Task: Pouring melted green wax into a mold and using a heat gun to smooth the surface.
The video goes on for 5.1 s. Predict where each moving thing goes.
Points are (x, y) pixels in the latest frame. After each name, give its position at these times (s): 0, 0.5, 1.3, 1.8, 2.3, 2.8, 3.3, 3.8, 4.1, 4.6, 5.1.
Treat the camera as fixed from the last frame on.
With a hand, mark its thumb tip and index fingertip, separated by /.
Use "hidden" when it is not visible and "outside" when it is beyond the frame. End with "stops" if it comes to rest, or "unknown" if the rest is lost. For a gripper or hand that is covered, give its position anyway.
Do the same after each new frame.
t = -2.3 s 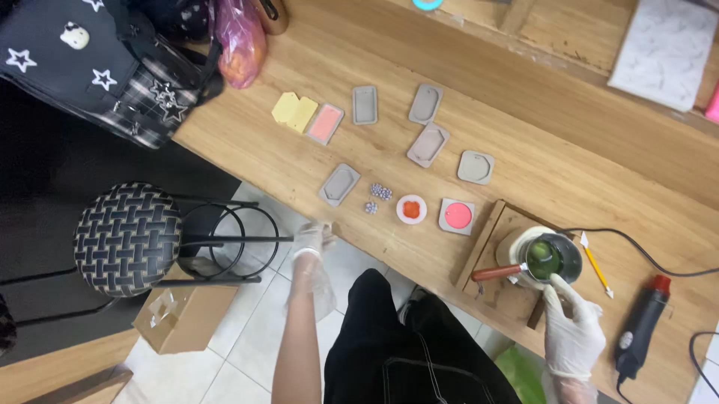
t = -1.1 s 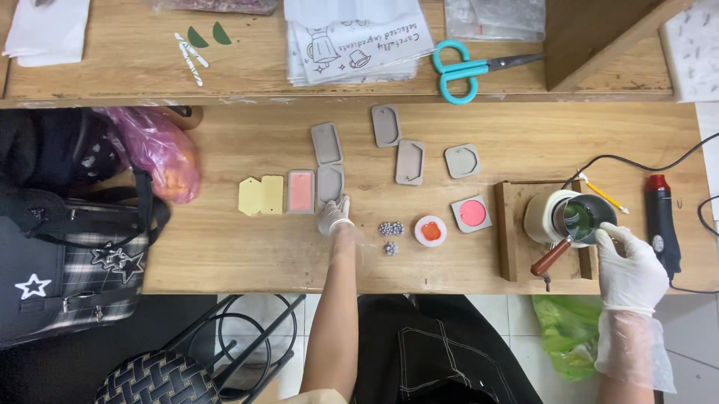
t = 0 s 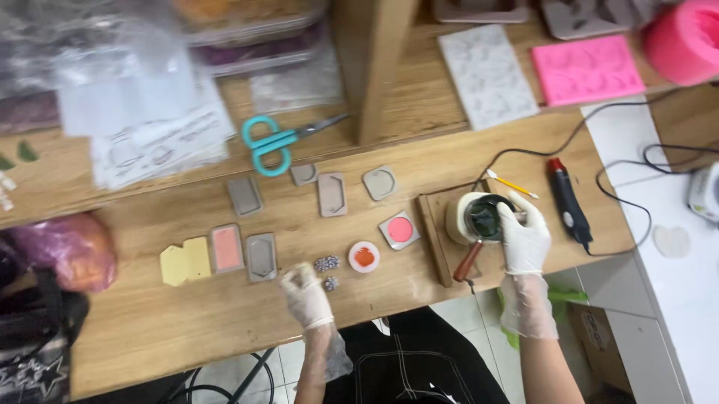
small steel pot with wooden handle: (489, 218) (497, 210) (370, 253) (208, 294) (175, 283) (205, 258) (205, 262) (201, 261) (201, 262) (205, 262) (209, 261)
metal spoon with wire handle: (488, 213) (500, 202) (378, 246) (221, 285) (196, 278) (220, 256) (229, 253) (249, 253) (248, 250) (245, 247) (221, 254)
left hand: (307, 259)/(305, 261) (485, 236)/(505, 256) (368, 290)/(378, 316) (230, 325)/(244, 344) (201, 311)/(218, 329) (225, 289)/(239, 307) (225, 290)/(238, 307) (222, 289)/(236, 306) (223, 289)/(235, 306) (226, 289)/(238, 305) (230, 289)/(243, 306)
right hand: (501, 206)/(513, 193) (537, 200)/(530, 196) (429, 236)/(418, 230) (253, 260)/(246, 260) (220, 251)/(218, 253) (245, 230)/(242, 234) (256, 228)/(251, 234) (272, 231)/(268, 235) (268, 240)/(267, 237) (268, 256)/(257, 251) (247, 242)/(244, 240)

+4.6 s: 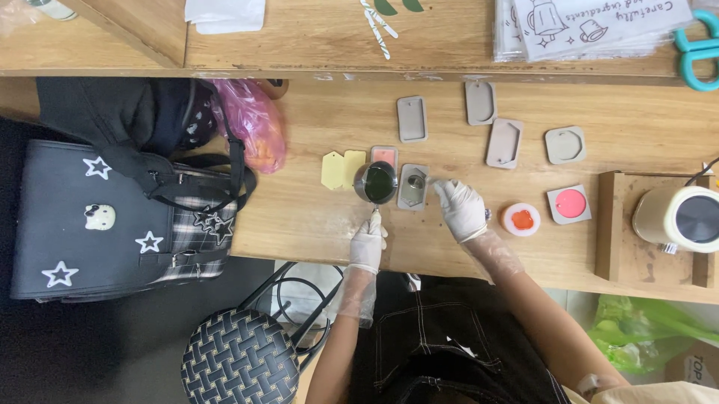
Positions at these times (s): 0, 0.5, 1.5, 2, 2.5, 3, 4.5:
metal spoon with wire handle: (417, 181) (392, 180) (408, 185) (414, 191) (416, 186) (406, 181) (417, 190)
right hand: (438, 196)/(428, 188) (424, 176)/(418, 173) (445, 171)/(434, 174) (451, 180)/(441, 181) (439, 198)/(435, 189) (445, 176)/(437, 174) (453, 179)/(443, 181)

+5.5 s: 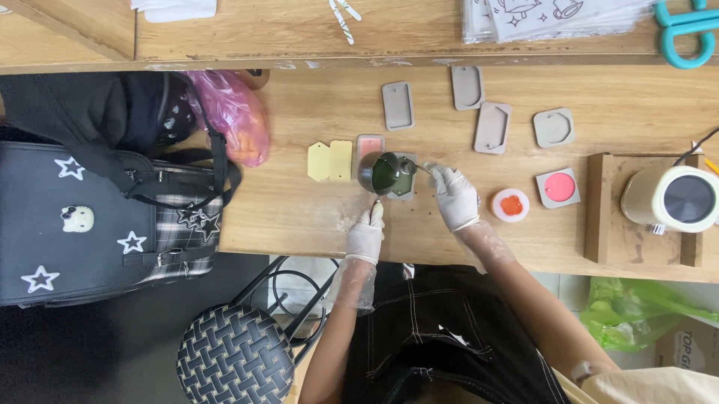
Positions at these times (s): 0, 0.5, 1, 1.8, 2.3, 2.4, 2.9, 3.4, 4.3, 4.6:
right hand: (431, 176)/(427, 166) (436, 159)/(428, 158) (429, 158)/(421, 156) (429, 157)/(421, 156) (431, 158)/(423, 156) stops

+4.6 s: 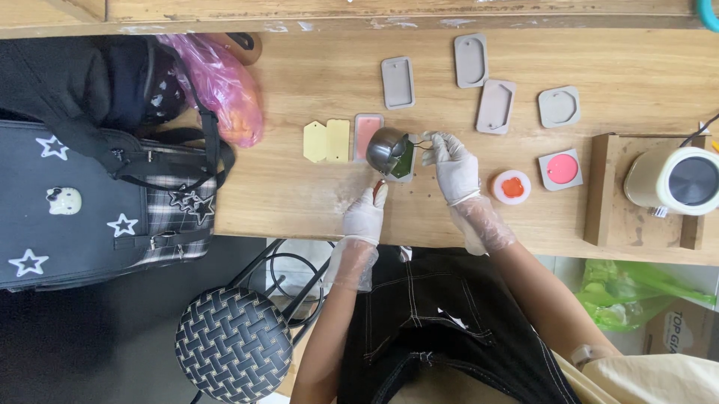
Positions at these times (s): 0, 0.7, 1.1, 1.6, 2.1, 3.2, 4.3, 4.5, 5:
small steel pot with wooden handle: (388, 150) (384, 146) (376, 140) (333, 155) (374, 154) (712, 240) outside outside outside
metal spoon with wire handle: (402, 145) (389, 143) (384, 152) (335, 161) (377, 158) (711, 248) outside outside outside
left hand: (383, 189)/(375, 199) (380, 182)/(385, 199) (348, 175)/(354, 205) (282, 192)/(290, 229) (318, 175)/(312, 212) (654, 285)/(634, 333) (678, 222)/(660, 262) (669, 220)/(650, 257) (675, 233)/(651, 269)
right hand: (434, 138)/(424, 137) (431, 131)/(419, 133) (403, 127)/(399, 121) (471, 126)/(448, 131) (469, 244)/(454, 244) (697, 171)/(691, 175) (700, 181)/(683, 165) (705, 184)/(688, 164) outside/(706, 184)

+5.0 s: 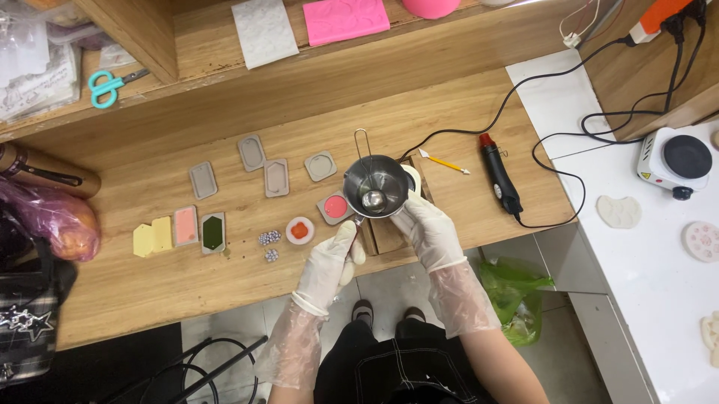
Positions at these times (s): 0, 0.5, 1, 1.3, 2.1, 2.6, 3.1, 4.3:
small steel pot with wooden handle: (375, 186) (380, 187) (352, 189) (355, 195) (342, 249) (322, 281) (349, 260) (536, 289)
metal spoon with wire handle: (373, 198) (379, 195) (357, 198) (363, 205) (351, 256) (330, 291) (352, 268) (545, 296)
crumpled white tissue: hidden (415, 193) (398, 205) (395, 198) (480, 238) (454, 198) stops
left hand: (349, 226)/(357, 260) (367, 230)/(376, 264) (341, 230)/(356, 260) (334, 233)/(348, 266) (324, 292)/(340, 319) (314, 323)/(333, 348) (328, 298)/(339, 325) (517, 329)/(529, 363)
right hand: (411, 198)/(400, 191) (421, 197)/(416, 187) (425, 202)/(415, 190) (408, 203)/(409, 189) (491, 237)/(485, 234) (489, 229)/(497, 222) (518, 272)/(518, 265) (674, 279)/(688, 282)

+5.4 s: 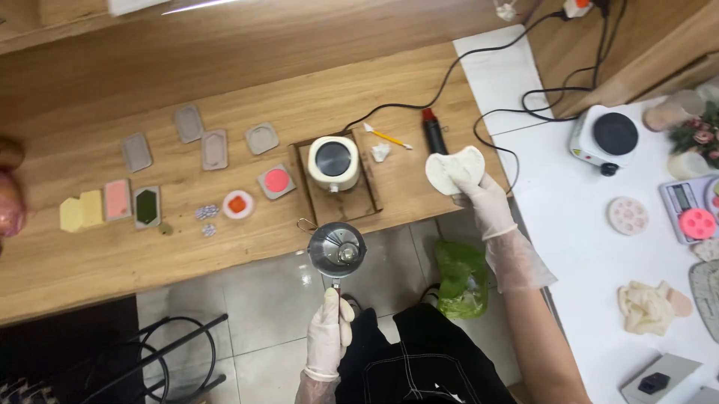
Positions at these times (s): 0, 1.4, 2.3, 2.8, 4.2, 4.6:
small steel pot with wooden handle: (337, 249) (222, 199) (188, 192) (163, 199) (338, 157) (346, 151)
metal spoon with wire handle: (346, 252) (227, 203) (191, 195) (170, 200) (344, 162) (353, 151)
white heart-shaped pad: (454, 169) (192, 185) (146, 173) (166, 174) (285, 223) (285, 223)
left hand: (328, 293)/(347, 317) (233, 228)/(253, 245) (193, 221)/(208, 236) (167, 236)/(180, 254) (330, 189)/(340, 212) (345, 180)/(360, 200)
right hand: (459, 178)/(456, 167) (225, 185)/(200, 176) (191, 177)/(165, 165) (197, 179)/(197, 179) (333, 262)/(334, 256) (446, 193)/(442, 192)

